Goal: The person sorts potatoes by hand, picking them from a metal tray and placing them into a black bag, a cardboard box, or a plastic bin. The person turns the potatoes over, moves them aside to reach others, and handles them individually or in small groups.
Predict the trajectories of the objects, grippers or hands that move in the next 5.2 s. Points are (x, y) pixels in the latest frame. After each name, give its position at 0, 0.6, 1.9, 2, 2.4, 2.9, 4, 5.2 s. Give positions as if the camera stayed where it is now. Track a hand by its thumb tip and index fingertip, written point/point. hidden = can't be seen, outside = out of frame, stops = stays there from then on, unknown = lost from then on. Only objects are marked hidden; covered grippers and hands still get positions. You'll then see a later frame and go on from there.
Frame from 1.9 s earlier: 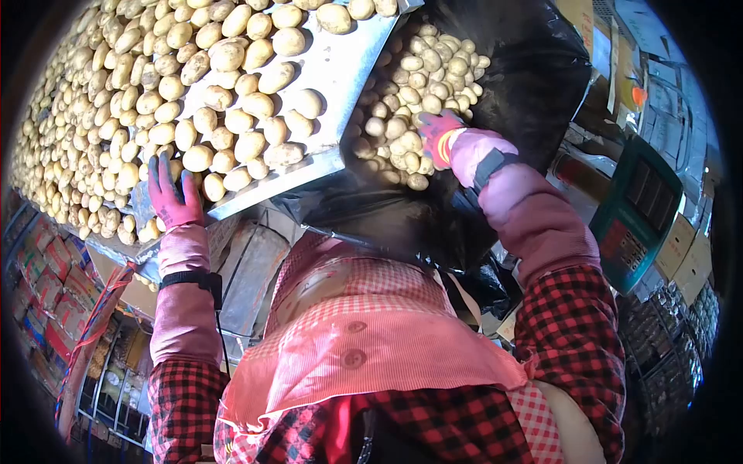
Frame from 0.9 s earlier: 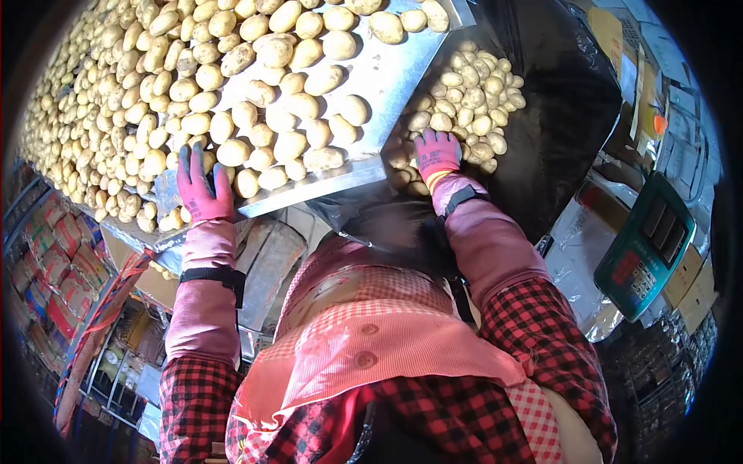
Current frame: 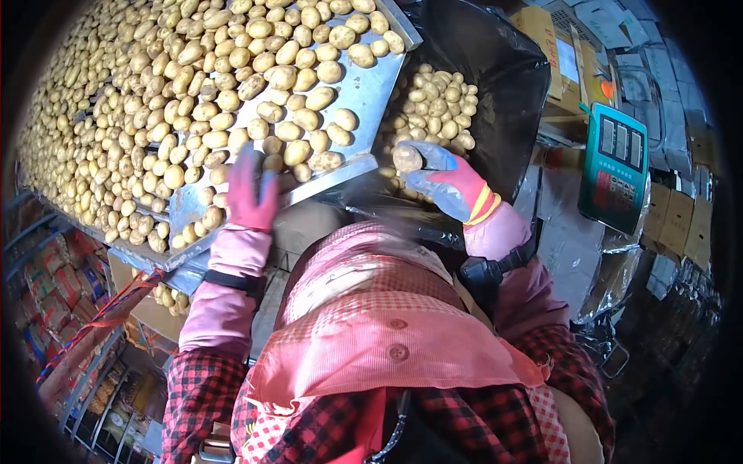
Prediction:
brownish blemished potato: (406, 158) (384, 176) (236, 178) (236, 177) (238, 175) (238, 178) (236, 178) (222, 197)
left hand: (272, 173)/(253, 146) (377, 201)/(377, 148) (250, 183)/(225, 165) (249, 184)/(224, 166) (250, 181)/(225, 163) (250, 183)/(224, 165) (248, 182)/(222, 167) (232, 205)/(206, 187)
right hand: (413, 174)/(402, 146) (399, 204)/(396, 164) (374, 138)/(361, 136) (385, 141)/(382, 137) (460, 103)/(460, 88) (427, 160)/(419, 142) (463, 109)/(471, 104) (423, 133)/(423, 116)

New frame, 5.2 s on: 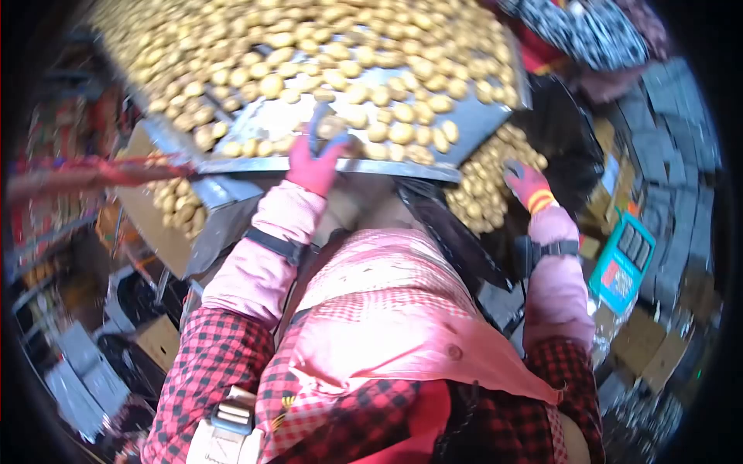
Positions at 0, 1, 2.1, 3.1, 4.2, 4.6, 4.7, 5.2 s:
left hand: (337, 140)/(321, 110) (156, 213)/(159, 209) (348, 131)/(364, 100) (281, 124)/(263, 95) (278, 121)/(262, 95) (274, 119)/(260, 97) (274, 119)/(260, 97) (287, 123)/(278, 99)
right hand: (503, 175)/(506, 162) (334, 200)/(336, 180) (411, 145)/(411, 112) (306, 98)/(295, 77) (409, 16)/outside (394, 15)/outside (395, 20)/(408, 5) (405, 64)/(416, 49)

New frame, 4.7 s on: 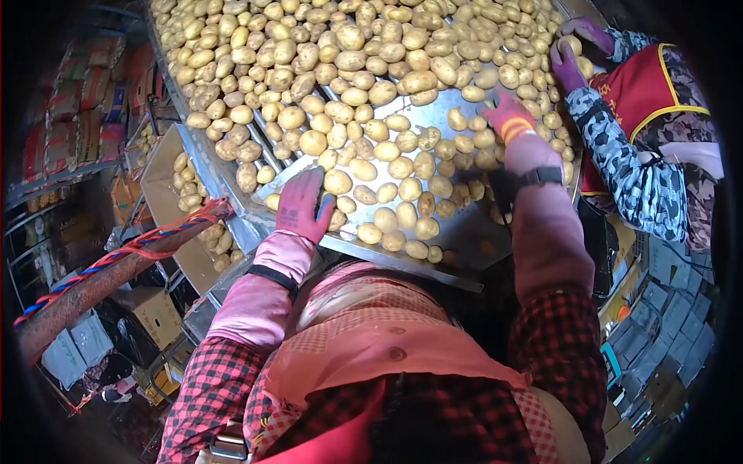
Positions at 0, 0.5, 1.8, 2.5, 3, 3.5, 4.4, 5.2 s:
pair of small potatoes: hidden hidden (316, 260) (300, 268) (284, 273) (204, 272) hidden hidden
left hand: (330, 200)/(320, 170) (343, 212)/(339, 181) (314, 234)/(342, 240) (296, 248)/(318, 242) (256, 253)/(288, 241) (212, 274)/(201, 256) (260, 235)/(265, 205) (347, 237)/(343, 209)
right hand: (482, 109)/(499, 92) (475, 175)/(491, 160) (405, 273)/(405, 247) (483, 224)/(503, 203) (440, 218)/(456, 195) (372, 250)/(373, 221) (414, 291)/(424, 264) (501, 263)/(524, 240)

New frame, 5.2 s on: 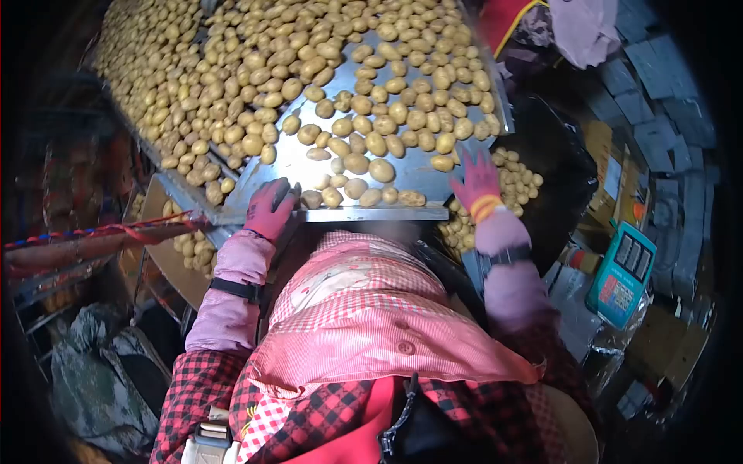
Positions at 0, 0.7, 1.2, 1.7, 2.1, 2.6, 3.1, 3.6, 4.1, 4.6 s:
left hand: (292, 200)/(284, 181) (286, 204)/(272, 187) (284, 202)/(276, 191) (312, 200)/(317, 184) (266, 140)/(244, 120) (296, 159)/(288, 129) (326, 177)/(332, 142) (289, 191)/(284, 161) (245, 169)/(233, 148) (281, 173)/(281, 153)
right hand: (450, 178)/(459, 145) (377, 181)/(374, 146) (345, 183)/(336, 156) (343, 178)/(334, 150) (435, 105)/(448, 77) (387, 184)/(384, 152) (441, 184)/(456, 154) (454, 124)/(470, 103) (434, 87)/(452, 85) (334, 119)/(333, 110)

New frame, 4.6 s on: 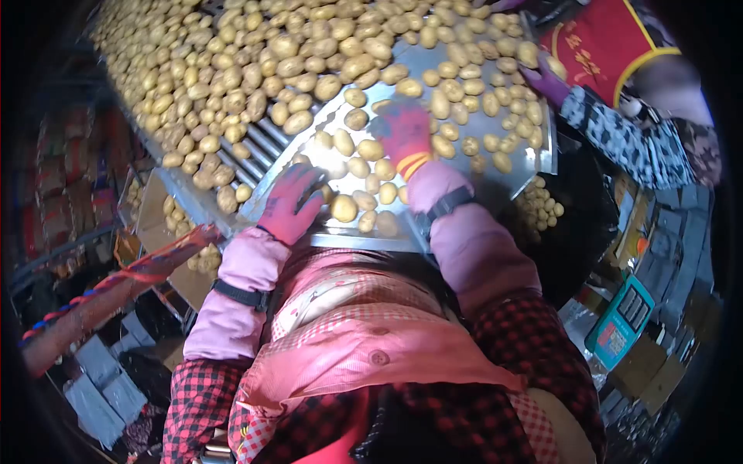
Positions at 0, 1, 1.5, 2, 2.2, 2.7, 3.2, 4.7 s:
round yellow potato: (344, 209) (344, 209) (344, 209) (366, 210) (334, 222) hidden hidden hidden
left hand: (318, 200)/(318, 174) (272, 208)/(267, 192) (334, 197)/(328, 166) (370, 219)/(362, 182) (338, 217)/(327, 186) (203, 270)/(213, 260) (319, 159)/(305, 129) (278, 200)/(264, 173)
right hand: (377, 133)/(377, 122) (413, 213)/(407, 171) (408, 230)/(404, 191) (493, 196)/(515, 170) (522, 208)/(540, 188) (501, 182)/(525, 161) (489, 225)/(512, 200) (491, 137)/(511, 110)

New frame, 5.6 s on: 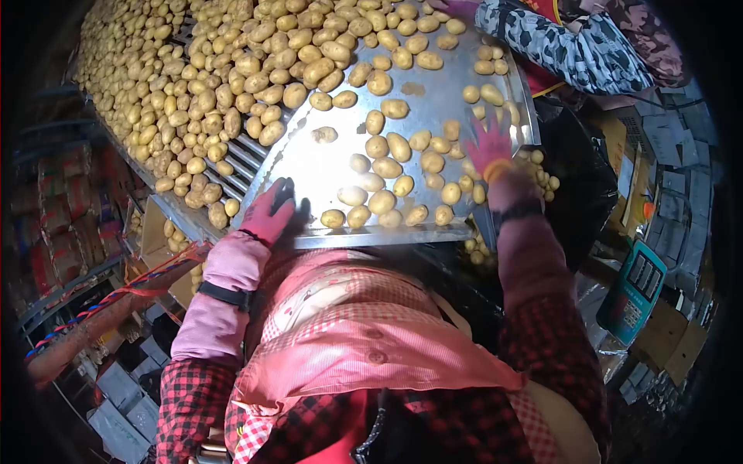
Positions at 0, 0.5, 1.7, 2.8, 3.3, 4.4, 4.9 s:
left hand: (292, 205)/(282, 181) (317, 211)/(314, 188) unknown
right hand: (464, 136)/(471, 110) (470, 217)/(476, 179) (453, 217)/(457, 170) (444, 165)/(437, 158) (480, 351)/(473, 340) (449, 231)/(447, 220) (495, 191)/(493, 179)

